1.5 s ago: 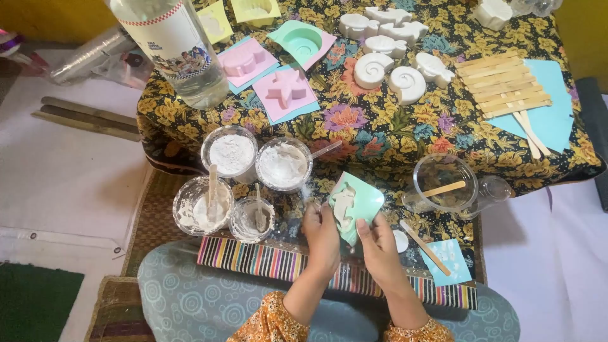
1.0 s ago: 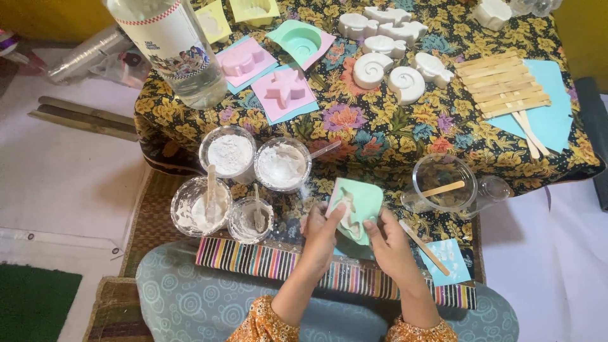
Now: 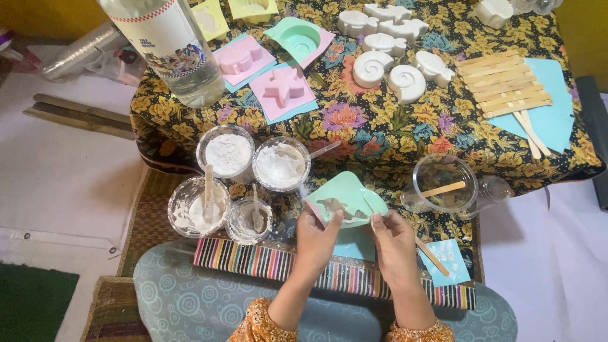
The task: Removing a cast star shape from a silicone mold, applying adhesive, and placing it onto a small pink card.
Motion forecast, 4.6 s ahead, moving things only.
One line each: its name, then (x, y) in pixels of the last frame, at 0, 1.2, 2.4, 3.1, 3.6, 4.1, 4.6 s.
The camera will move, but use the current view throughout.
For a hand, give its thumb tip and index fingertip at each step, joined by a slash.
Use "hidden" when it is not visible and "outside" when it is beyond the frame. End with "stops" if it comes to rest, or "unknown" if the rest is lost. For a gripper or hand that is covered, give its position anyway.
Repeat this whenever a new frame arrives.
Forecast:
green silicone dolphin mold: (346, 200) (350, 205) (344, 207) (346, 227) (345, 228) (349, 216) (340, 220)
white plaster dolphin cast: (342, 211) (349, 214) (347, 214) (346, 208) (351, 210) (360, 211) (369, 222)
left hand: (340, 210)/(339, 205) (348, 217)/(343, 204) (337, 221)/(331, 225) (341, 216)/(338, 218) (344, 218)/(343, 217) (339, 229)/(340, 231) (326, 219)/(323, 217)
right hand: (375, 215)/(371, 208) (377, 214)/(395, 215) (353, 234)/(356, 209) (356, 231)/(354, 213) (352, 229)/(350, 221) (356, 224)/(354, 221) (369, 229)/(370, 220)

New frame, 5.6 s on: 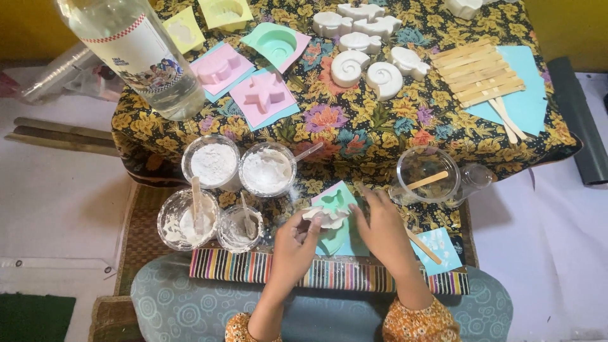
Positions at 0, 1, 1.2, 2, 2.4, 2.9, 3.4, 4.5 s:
green silicone dolphin mold: (334, 211) (345, 189) stops
white plaster dolphin cast: (325, 218) (324, 224) (335, 227) (384, 232) (353, 226) (370, 233) (365, 231) (351, 231)
plaster-tipped wooden craft stick: (423, 247) (423, 247) (423, 248) (423, 250) (404, 240) (437, 216) (391, 242) (381, 234)
white bottle cap: (393, 236) (393, 236) (393, 236) (393, 236) (390, 235) (429, 218) stops
left hand: (320, 218)/(327, 212) (319, 229)/(321, 220) (337, 232)/(331, 225) (381, 242)/(372, 229) (355, 237)/(349, 223) (371, 242)/(367, 232) (365, 240)/(361, 230) (351, 238)/(349, 227)
right hand: (352, 205)/(361, 183) (357, 210)/(379, 180) (390, 244)/(392, 221) (424, 267)/(425, 261) (382, 250)/(399, 227) (429, 233)/(437, 204) (390, 254)/(388, 239) (383, 247)/(382, 234)

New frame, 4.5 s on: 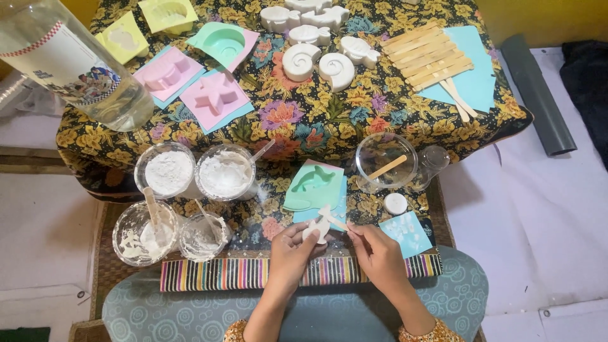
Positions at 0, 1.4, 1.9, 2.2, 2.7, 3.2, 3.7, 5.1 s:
white plaster dolphin cast: (318, 226) (312, 228) (322, 231) (330, 221) (330, 224) (326, 227) (323, 225) (331, 226)
plaster-tipped wooden craft stick: (342, 225) (343, 227) (354, 227) (361, 222) (348, 229) (340, 222) (340, 223) (368, 220)
left hand: (318, 233)/(317, 222) (318, 230)/(315, 219) (327, 237)/(318, 206) (344, 239)/(337, 214) (327, 230)/(334, 236) (326, 232)/(331, 233) (322, 229)/(326, 235) (327, 232)/(330, 223)
right hand: (352, 238)/(350, 226) (354, 239)/(349, 226) (346, 237)/(344, 226) (350, 229)/(340, 222) (345, 237)/(345, 227) (345, 232)/(350, 235) (344, 231)/(349, 235) (350, 229)/(354, 204)

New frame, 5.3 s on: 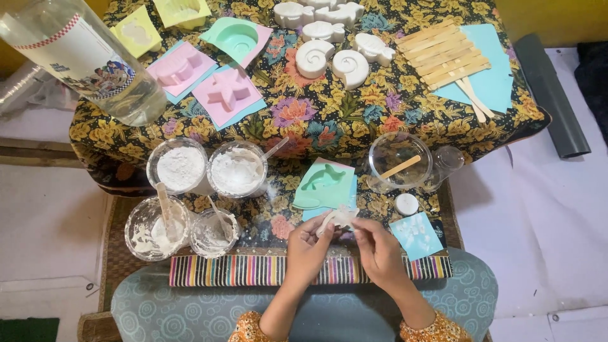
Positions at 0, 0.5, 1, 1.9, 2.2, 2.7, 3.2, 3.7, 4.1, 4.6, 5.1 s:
white plaster dolphin cast: (338, 219) (339, 219) (338, 220) (332, 216) (333, 216) (330, 218) (327, 212) (314, 221) (325, 220) (326, 223) (328, 226)
plaster-tipped wooden craft stick: (349, 221) (341, 222) (349, 220) (332, 219) (331, 224) (344, 214) (359, 199) (345, 218) (333, 230) (334, 229) (339, 235)
left hand: (333, 225)/(335, 210) (334, 223)/(339, 216) (333, 225)/(337, 211) (324, 225)/(331, 222) (326, 226)/(333, 223) (325, 229)/(328, 214) (317, 214)/(311, 195) (323, 224)/(324, 216) (325, 229)/(333, 222) (322, 233)/(330, 228) (322, 235)/(329, 234)
right hand: (357, 235)/(353, 222) (348, 237)/(350, 232) (355, 233)/(356, 231) (338, 233)/(342, 228) (339, 239)/(341, 238) (352, 227)/(354, 229) (344, 212)/(343, 216) (354, 227)/(345, 213) (343, 238)/(345, 239) (343, 234)/(349, 235) (347, 237)/(352, 239)

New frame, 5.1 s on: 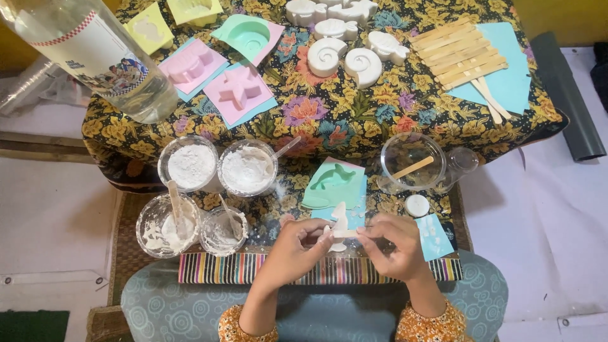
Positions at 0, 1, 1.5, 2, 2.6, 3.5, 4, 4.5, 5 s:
white plaster dolphin cast: (339, 224) (331, 214) (336, 213) (350, 226) (349, 225) (352, 224) (352, 222) (350, 226) (345, 214)
plaster-tipped wooden craft stick: (350, 234) (374, 217) (369, 216) (373, 218) (373, 218) (378, 207) stops
left hand: (333, 233)/(340, 233) (332, 222)/(334, 215) (351, 224)/(328, 195) (341, 221)/(348, 205) (349, 233)/(351, 217) (349, 229)/(347, 228) (347, 229)/(346, 221) (344, 220)/(348, 202) (352, 227)/(351, 207)
right hand: (358, 236)/(363, 238) (373, 223)/(373, 206) (355, 221)/(351, 204) (363, 222)/(356, 208) (366, 222)/(357, 209) (364, 213)/(362, 225) (366, 213)/(362, 224) (366, 213)/(355, 209) (356, 219)/(360, 194)

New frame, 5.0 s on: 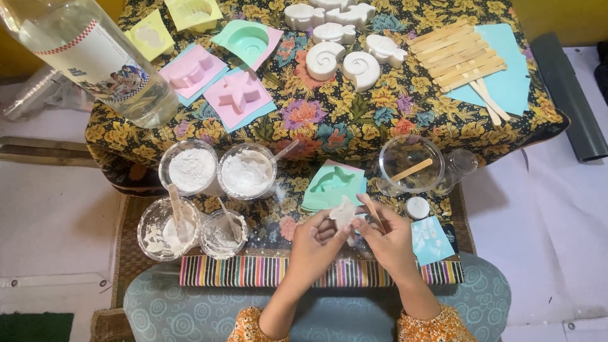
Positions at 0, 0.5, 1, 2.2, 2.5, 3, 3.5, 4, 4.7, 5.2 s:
white plaster dolphin cast: (344, 217) (348, 224) (340, 222) (338, 226) (336, 226) (328, 211) (342, 220) (343, 221) (353, 221) (338, 207)
plaster-tipped wooden craft stick: (374, 213) (380, 208) (344, 222) (349, 215) (344, 221) (361, 220) (380, 208) (379, 208) (387, 201) (340, 218)
left hand: (351, 229)/(349, 210) (348, 227)/(353, 217) (340, 226)/(345, 230) (338, 227)/(343, 231) (334, 224)/(341, 226) (327, 213)/(324, 208) (318, 215)/(324, 221) (323, 216)/(327, 210) (342, 225)/(345, 219) (337, 221)/(338, 204)
right hand: (354, 222)/(359, 197) (371, 216)/(364, 201) (350, 230)/(349, 221) (356, 225)/(354, 217) (358, 232)/(356, 230) (340, 233)/(345, 210) (365, 218)/(360, 211) (362, 219)/(359, 214) (371, 213)/(376, 193) (346, 231)/(349, 221)

